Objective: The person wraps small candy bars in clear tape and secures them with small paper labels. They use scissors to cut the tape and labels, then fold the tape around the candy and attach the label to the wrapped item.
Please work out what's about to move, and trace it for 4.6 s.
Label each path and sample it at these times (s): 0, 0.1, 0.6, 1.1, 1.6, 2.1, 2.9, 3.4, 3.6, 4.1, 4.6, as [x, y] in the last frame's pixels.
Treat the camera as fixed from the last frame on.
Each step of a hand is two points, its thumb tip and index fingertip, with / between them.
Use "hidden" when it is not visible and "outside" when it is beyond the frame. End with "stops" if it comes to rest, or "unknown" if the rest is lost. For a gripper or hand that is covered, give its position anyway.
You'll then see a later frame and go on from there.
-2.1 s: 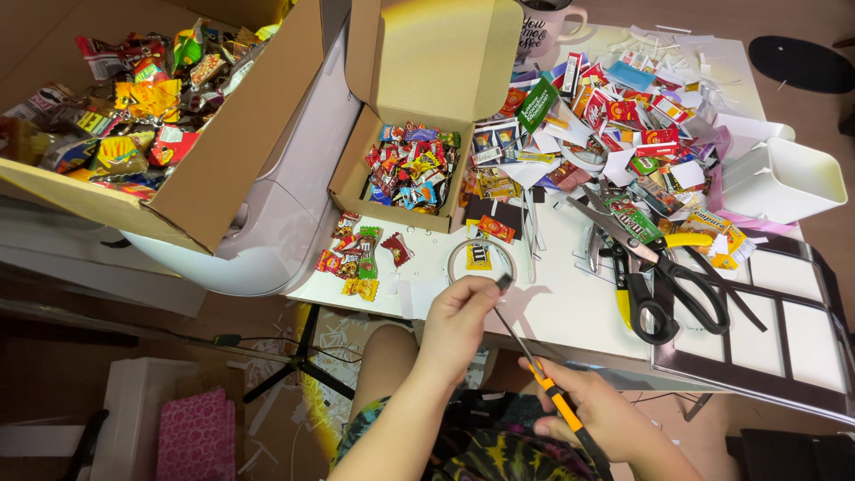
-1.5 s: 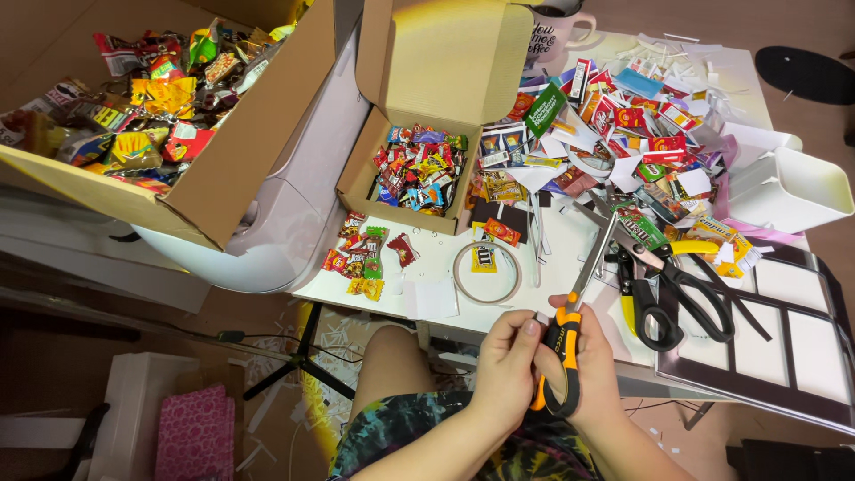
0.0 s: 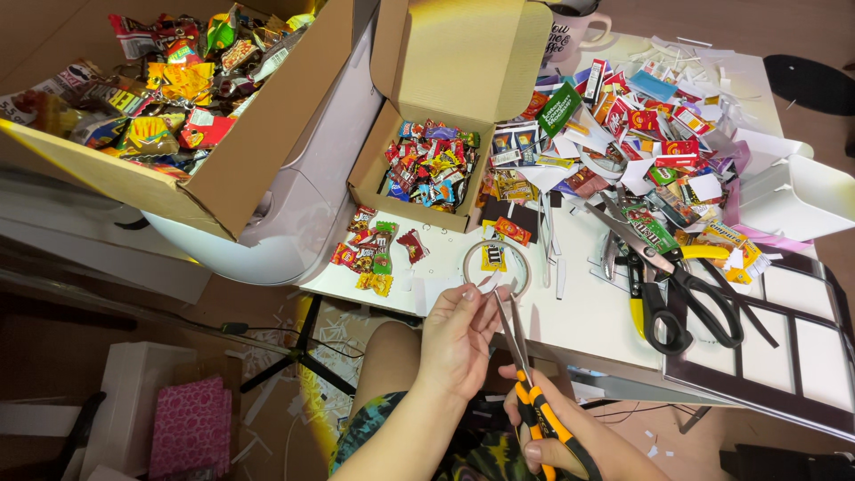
orange and black scissors: [530, 391] [528, 392] [530, 393] [524, 398] [528, 393] [577, 299] [576, 286] stops
small black strip with white backing: [489, 283] [492, 286] [499, 299] [486, 312] [480, 310] [497, 313] [506, 332] [506, 331] [508, 330] [514, 325] [502, 328]
short black strip piece with white backing: hidden hidden hidden hidden hidden [475, 331] [497, 349] [498, 354] [500, 354] hidden hidden
left hand: [477, 292]/[472, 291] [481, 294]/[476, 294] [477, 294]/[482, 297] [476, 300]/[503, 286] [468, 299]/[498, 277] [468, 312]/[503, 285] [493, 348]/[511, 303] [497, 366]/[503, 306] [499, 365]/[505, 305] [513, 337]/[514, 323] [488, 329]/[496, 335]
right hand: [524, 448]/[502, 373] [527, 444]/[500, 371] [515, 428]/[498, 364] [525, 435]/[497, 398] [519, 432]/[501, 359] [582, 347]/[579, 300] [513, 343]/[509, 334] [512, 340]/[509, 335] [516, 337]/[512, 340] [517, 332]/[518, 334] [538, 328]/[535, 332]

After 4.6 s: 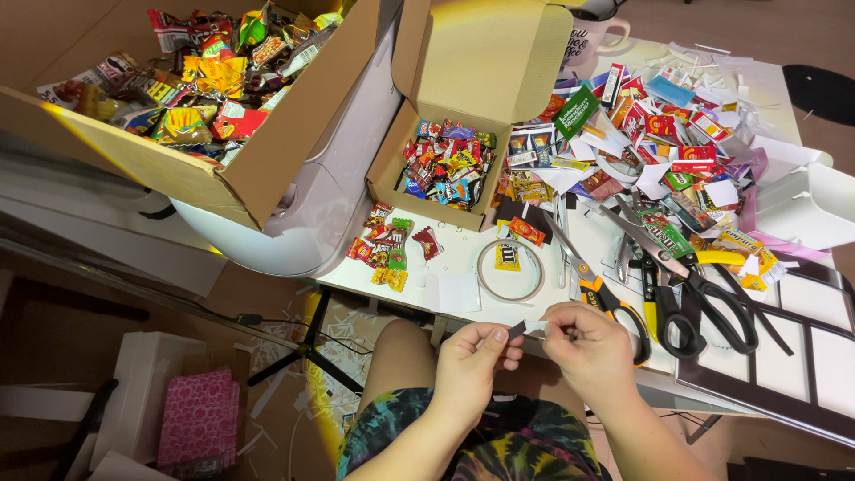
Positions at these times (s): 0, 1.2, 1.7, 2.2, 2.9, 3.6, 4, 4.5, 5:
small black strip with white backing: [517, 330] [496, 322] [488, 310] [479, 305] [493, 309] [529, 334] [509, 328] [514, 345] [514, 343]
short black strip piece with white backing: hidden [489, 359] [479, 395] [481, 384] hidden hidden hidden hidden hidden
left hand: [503, 331]/[511, 337] [499, 328]/[504, 335] [486, 319]/[490, 330] [480, 316]/[482, 322] [484, 318]/[487, 322] [521, 341]/[520, 327] [496, 334]/[493, 326] [506, 348]/[497, 336] [498, 344]/[509, 340]
right hand: [554, 331]/[550, 335] [502, 367]/[498, 356] [486, 406]/[478, 400] [489, 397]/[484, 395] [512, 370]/[514, 379] [543, 343]/[544, 344] [584, 321]/[579, 315] [528, 338]/[528, 319] [528, 343]/[528, 334]

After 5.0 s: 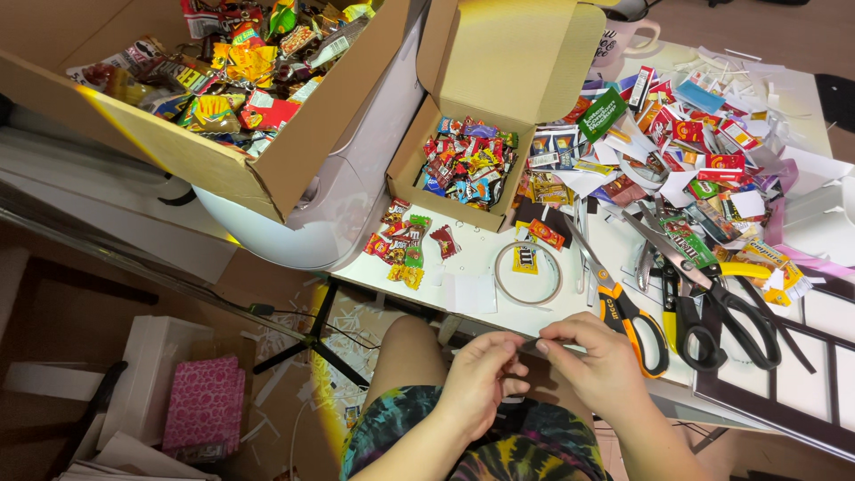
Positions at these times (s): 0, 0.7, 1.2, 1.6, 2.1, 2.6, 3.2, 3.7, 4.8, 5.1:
roll of white tape: [528, 273] [533, 267] [573, 291] [567, 293] [576, 301] [579, 305] [558, 314] [558, 312] [578, 310] [577, 317]
small black strip with white backing: [529, 345] [518, 337] [512, 324] [514, 320] [524, 325] [525, 329] [528, 359] [531, 360] [534, 346] hidden
left hand: [512, 344]/[523, 341] [509, 340]/[509, 342] [508, 330]/[506, 333] [512, 328]/[509, 328] [521, 335]/[521, 335] [522, 338]/[525, 335] [524, 352]/[522, 364] [526, 360]/[526, 365] [523, 338]/[532, 338] [525, 344]/[538, 351]
right hand: [543, 345]/[544, 336] [530, 300]/[531, 294] [559, 326]/[561, 311] [541, 337]/[556, 328] [535, 335]/[557, 332] [536, 334]/[556, 336] [537, 363]/[555, 358] [540, 359]/[554, 353] [543, 348]/[559, 348] [539, 350]/[553, 353]

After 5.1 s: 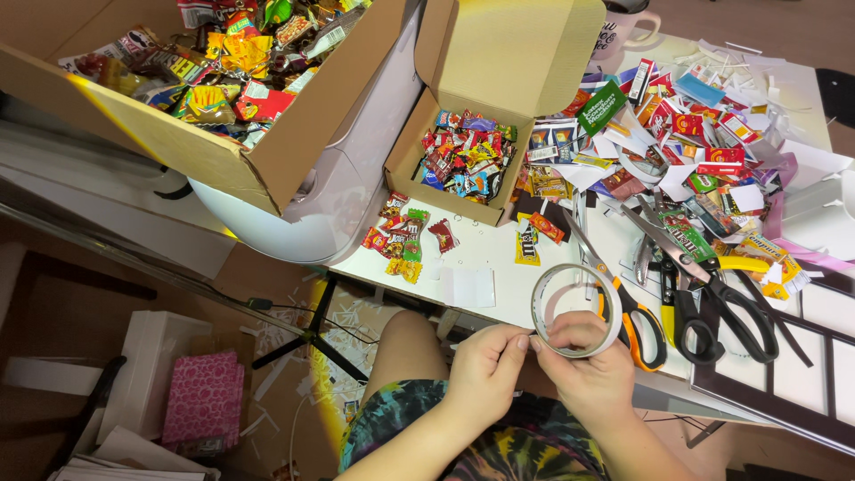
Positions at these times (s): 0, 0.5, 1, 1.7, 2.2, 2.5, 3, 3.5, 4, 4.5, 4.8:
roll of white tape: [576, 310] [579, 310] [547, 296] [565, 304] [563, 303] [554, 307] [551, 308] [547, 304] [559, 306] [558, 304] [575, 284]
small black strip with white backing: hidden hidden hidden [509, 337] [514, 339] [512, 333] [513, 338] [514, 342] [517, 338] [514, 336] [492, 330]
left hand: [523, 337]/[536, 345] [522, 342]/[532, 343] [515, 338]/[533, 348] [514, 343]/[517, 317] [519, 343]/[517, 329] [515, 341]/[512, 324] [515, 346]/[511, 334] [512, 341]/[518, 348] [512, 335]/[516, 342] [507, 333]/[505, 340] [488, 328]/[493, 332]
right hand: [537, 343]/[551, 346] [535, 342]/[553, 345] [532, 345]/[534, 332] [532, 337]/[536, 329] [537, 330]/[539, 320] [536, 328]/[536, 324] [530, 329]/[531, 330] [525, 345]/[527, 335] [530, 336]/[532, 330] [533, 334]/[535, 318] [550, 304]/[550, 294]

